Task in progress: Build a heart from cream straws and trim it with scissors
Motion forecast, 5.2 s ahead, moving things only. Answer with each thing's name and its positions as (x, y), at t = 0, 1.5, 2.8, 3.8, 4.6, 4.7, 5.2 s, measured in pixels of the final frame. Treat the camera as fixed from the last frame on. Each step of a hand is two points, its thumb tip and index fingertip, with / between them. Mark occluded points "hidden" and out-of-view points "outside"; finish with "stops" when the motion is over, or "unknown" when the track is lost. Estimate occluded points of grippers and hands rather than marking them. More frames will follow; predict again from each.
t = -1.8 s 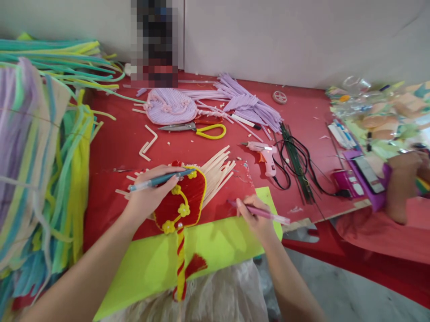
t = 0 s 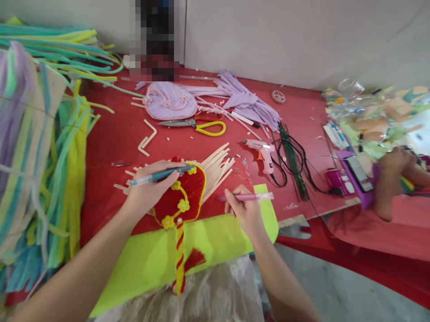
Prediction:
blue pen: (160, 175) (161, 175) (89, 179) (106, 170) stops
pink pen: (246, 197) (233, 242) (264, 203) (215, 182) (213, 178) stops
left hand: (179, 171)/(183, 167) (179, 172)/(183, 167) (113, 170)/(118, 158) (150, 179)/(147, 168) (149, 177)/(148, 176) (149, 177)/(148, 177) (169, 194)/(176, 173)
right hand: (227, 192)/(234, 203) (221, 219)/(216, 218) (240, 194)/(239, 199) (203, 180)/(197, 172) (202, 176)/(197, 170) stops

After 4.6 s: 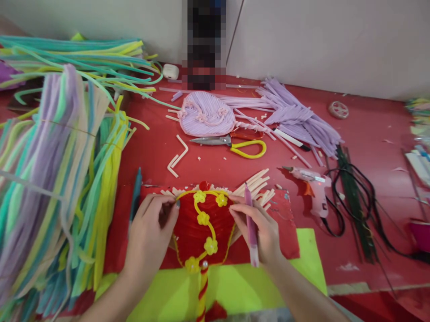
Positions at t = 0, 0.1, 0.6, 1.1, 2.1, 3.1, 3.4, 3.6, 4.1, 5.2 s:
pink pen: (251, 224) (249, 224) (249, 224) (248, 223) (259, 229) (252, 218) (255, 223) (256, 224) (250, 220) (248, 220)
left hand: (175, 205)/(174, 204) (175, 206)/(174, 204) (195, 231)/(206, 210) (181, 218)/(181, 198) (178, 221)/(180, 212) (178, 216)/(179, 199) (172, 215)/(173, 202) (173, 215)/(174, 205) (173, 214)/(178, 204) (213, 237)/(218, 210)
right hand: (236, 215)/(231, 209) (235, 214)/(230, 208) (235, 214)/(228, 208) (234, 213)/(229, 208) (240, 219)/(237, 212) (237, 208)/(235, 203) (238, 209)/(239, 204) (238, 208)/(241, 207) (235, 206)/(237, 205) (234, 205)/(234, 204)

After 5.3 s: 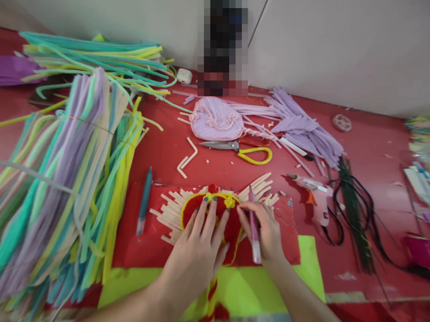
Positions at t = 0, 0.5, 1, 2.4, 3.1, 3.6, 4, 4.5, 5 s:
pink pen: (254, 224) (275, 198) (260, 186) (258, 185) (254, 182) (256, 185) (261, 183) (284, 190) (279, 197)
left hand: (226, 240)/(227, 212) (227, 240)/(226, 211) (226, 239)/(225, 211) (225, 241)/(225, 214) (225, 241)/(225, 213) (225, 242)/(226, 213) (224, 242)/(226, 211) (224, 243)/(226, 214) (219, 252)/(224, 226)
right hand: (242, 210)/(241, 207) (251, 184)/(236, 182) (237, 181)/(236, 180) (238, 183)/(236, 188) (234, 182)/(234, 187) (238, 183)/(238, 188) (241, 183)/(241, 188) (257, 186)/(255, 188) (255, 192)/(253, 192)

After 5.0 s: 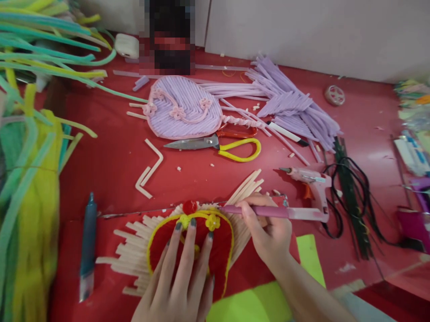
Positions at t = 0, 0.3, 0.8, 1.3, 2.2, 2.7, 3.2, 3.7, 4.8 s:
pink pen: (274, 212) (280, 227) (283, 233) (254, 203) (287, 223) (284, 251) (285, 287) (285, 278) (298, 263)
left hand: (205, 284)/(209, 248) (205, 282)/(209, 245) (194, 283)/(209, 252) (195, 282)/(209, 250) (205, 277)/(210, 239) (200, 276)/(211, 239) (202, 276)/(218, 243) (205, 274)/(215, 242) (197, 275)/(217, 243)
right hand: (242, 205)/(239, 207) (243, 215)/(242, 217) (243, 218)/(242, 219) (226, 203)/(223, 205) (250, 211)/(246, 215) (246, 230)/(245, 232) (249, 244)/(250, 256) (251, 244)/(254, 257) (259, 232)/(261, 234)

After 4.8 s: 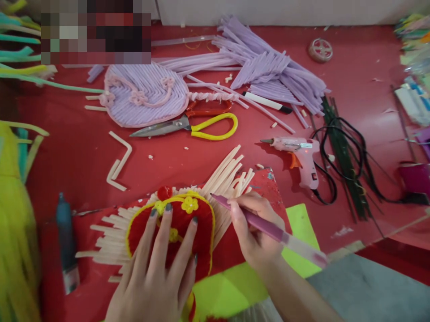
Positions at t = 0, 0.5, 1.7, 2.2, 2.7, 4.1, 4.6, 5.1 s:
pink pen: (269, 229) (266, 223) (254, 236) (258, 249) (255, 278) outside outside outside
left hand: (181, 257)/(194, 224) (185, 256)/(194, 223) (184, 255)/(195, 222) (187, 257)/(194, 223) (185, 255)/(193, 223) (188, 257)/(191, 224) stops
right hand: (232, 205)/(231, 207) (231, 205)/(231, 208) (225, 215)/(220, 214) (228, 222)/(225, 221) (227, 236)/(223, 240) (227, 268)/(222, 281) (227, 272)/(221, 286) (227, 285)/(222, 300)

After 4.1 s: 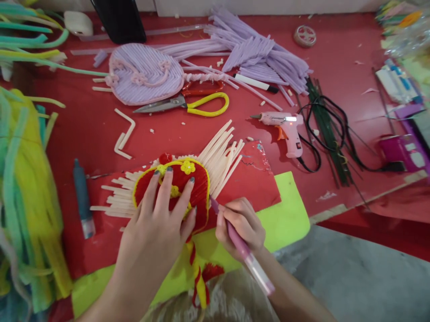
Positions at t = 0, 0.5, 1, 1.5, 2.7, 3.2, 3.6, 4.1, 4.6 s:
pink pen: (241, 245) (241, 251) (243, 258) (243, 262) (104, 152) (87, 120) (135, 138) (128, 148) (132, 146)
left hand: (188, 210)/(190, 185) (190, 211)/(190, 184) (190, 211)/(190, 184) (190, 211)/(189, 183) (201, 203)/(193, 182) (201, 204)/(191, 176) (204, 203)/(193, 176) stops
right hand: (221, 213)/(216, 217) (221, 218)/(215, 222) (221, 227)/(216, 232) (220, 231)/(218, 238) (86, 184)/(110, 186) (75, 151)/(107, 153) (115, 156)/(137, 158) (108, 165)/(126, 171) (114, 162)/(132, 168)

